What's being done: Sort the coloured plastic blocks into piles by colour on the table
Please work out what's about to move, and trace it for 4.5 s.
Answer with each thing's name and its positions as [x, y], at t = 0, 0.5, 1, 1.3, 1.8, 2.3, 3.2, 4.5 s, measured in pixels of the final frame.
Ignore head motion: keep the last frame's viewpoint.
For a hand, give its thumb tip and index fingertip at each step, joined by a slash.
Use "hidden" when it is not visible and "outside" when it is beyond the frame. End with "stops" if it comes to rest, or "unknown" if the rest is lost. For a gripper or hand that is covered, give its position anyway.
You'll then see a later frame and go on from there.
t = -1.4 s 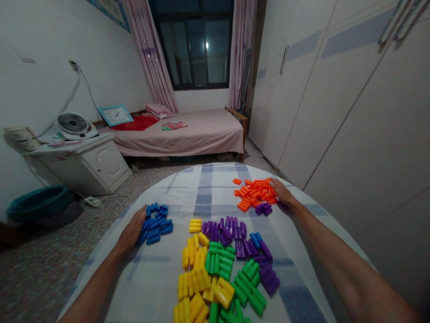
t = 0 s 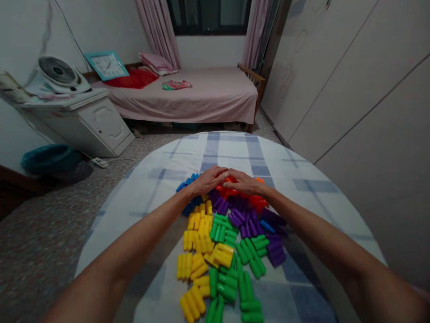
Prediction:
pile of blue blocks: [189, 190] [180, 198] [180, 198] [180, 198] [180, 198] [171, 201] [186, 184] [194, 188]
pile of yellow blocks: [200, 251] [200, 252] [206, 229] [202, 230] [197, 218] [213, 216] [223, 265] [214, 191]
pile of purple blocks: [245, 220] [269, 219] [247, 205] [240, 212] [243, 209] [245, 195] [239, 197] [241, 184]
pile of orange blocks: [242, 191] [242, 204] [238, 201] [236, 201] [236, 201] [234, 188] [243, 191] [242, 181]
pile of green blocks: [235, 265] [235, 265] [237, 276] [239, 307] [233, 255] [233, 219] [222, 220] [222, 220]
left hand: [229, 173]/[231, 174] [204, 302]/[204, 237] [224, 247]/[219, 220] [230, 250]/[235, 225] [226, 283]/[228, 242] [219, 195]/[213, 173] [224, 198]/[228, 186] [188, 170]/[186, 167]
right hand: [223, 184]/[217, 179] [270, 213]/[269, 194] [244, 219]/[245, 202] [234, 250]/[231, 217] [232, 277]/[227, 241] [244, 190]/[246, 176] [236, 203]/[235, 186] [254, 170]/[254, 164]

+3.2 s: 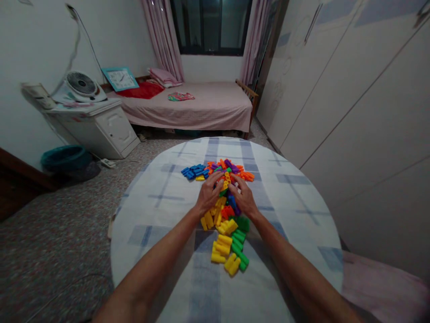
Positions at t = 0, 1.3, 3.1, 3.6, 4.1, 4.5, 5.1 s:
pile of blue blocks: [195, 171] [198, 180] [191, 180] stops
pile of yellow blocks: [220, 229] [214, 184] [205, 193] stops
pile of orange blocks: [234, 174] [236, 173] [230, 181] stops
left hand: [221, 180]/[225, 174] [194, 166]/[191, 164] [198, 198]/[192, 185] [190, 194]/[189, 187] [178, 197]/[183, 190] [191, 199]/[191, 190] [187, 198]/[190, 189]
right hand: [230, 185]/[230, 175] [245, 166]/[245, 163] [241, 178]/[242, 172] [253, 205]/[251, 196] [245, 211]/[242, 201] [246, 209]/[242, 202] [251, 206]/[245, 202]

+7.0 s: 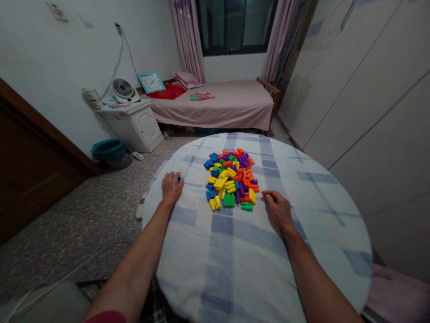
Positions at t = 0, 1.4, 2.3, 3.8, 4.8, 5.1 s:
blue plastic block: [178, 179] [185, 173] stops
yellow plastic block: [215, 204] [210, 181] hidden [179, 205] stops
blue plastic block: [211, 193] [211, 193] [211, 193] [210, 192] [179, 176] [177, 176]
left hand: [181, 179]/[181, 174] [213, 183]/[213, 172] unknown

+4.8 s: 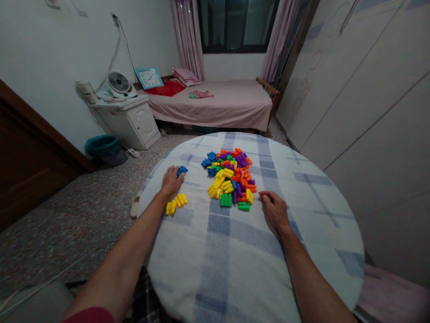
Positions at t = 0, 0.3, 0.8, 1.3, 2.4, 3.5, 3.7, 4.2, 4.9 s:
pile of yellow blocks: [221, 183] [221, 183] [222, 182] [223, 181] [229, 197] [229, 202] [216, 192] [203, 188] [180, 198]
pair of yellow blocks: hidden hidden hidden hidden [252, 201] [264, 205] [262, 206] [256, 217] [256, 217]
left hand: [182, 175]/[179, 168] [202, 186]/[200, 175] [215, 186]/[210, 183] [219, 184]/[215, 179] [234, 202]/[230, 198] [233, 200]/[231, 200] [222, 191]/[216, 191] [202, 188]/[205, 180] [181, 190]/[179, 187]
right hand: [265, 196]/[259, 195] [264, 196]/[259, 194] [264, 196]/[259, 194] [264, 196]/[259, 194] [253, 198]/[249, 193] [266, 191]/[261, 198] [264, 192]/[260, 195] [275, 192]/[266, 192] [274, 192]/[266, 192]

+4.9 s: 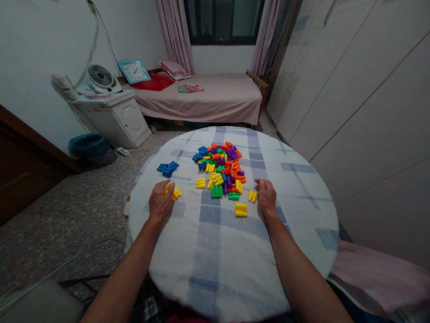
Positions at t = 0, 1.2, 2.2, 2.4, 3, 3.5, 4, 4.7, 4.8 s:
pile of green blocks: [222, 193] [222, 193] [222, 193] [222, 193] [224, 196] [223, 202] [224, 202] [282, 190] [281, 189]
pair of yellow blocks: [245, 205] [251, 198] [178, 189] [169, 189] [160, 192] stops
left hand: [172, 184]/[171, 181] [257, 210]/[258, 202] [184, 192]/[187, 186] [173, 188]/[173, 184] [219, 198]/[221, 190] [214, 190]/[218, 187] [211, 188]/[214, 185] [206, 187]/[211, 183] [207, 187]/[211, 183]
right hand: [262, 181]/[254, 182] [267, 181]/[259, 180] [262, 181]/[255, 182] [261, 182]/[254, 182] [260, 181]/[254, 183] [226, 201]/[226, 194] [224, 206]/[221, 196] [277, 190]/[283, 183] [275, 188]/[281, 180]

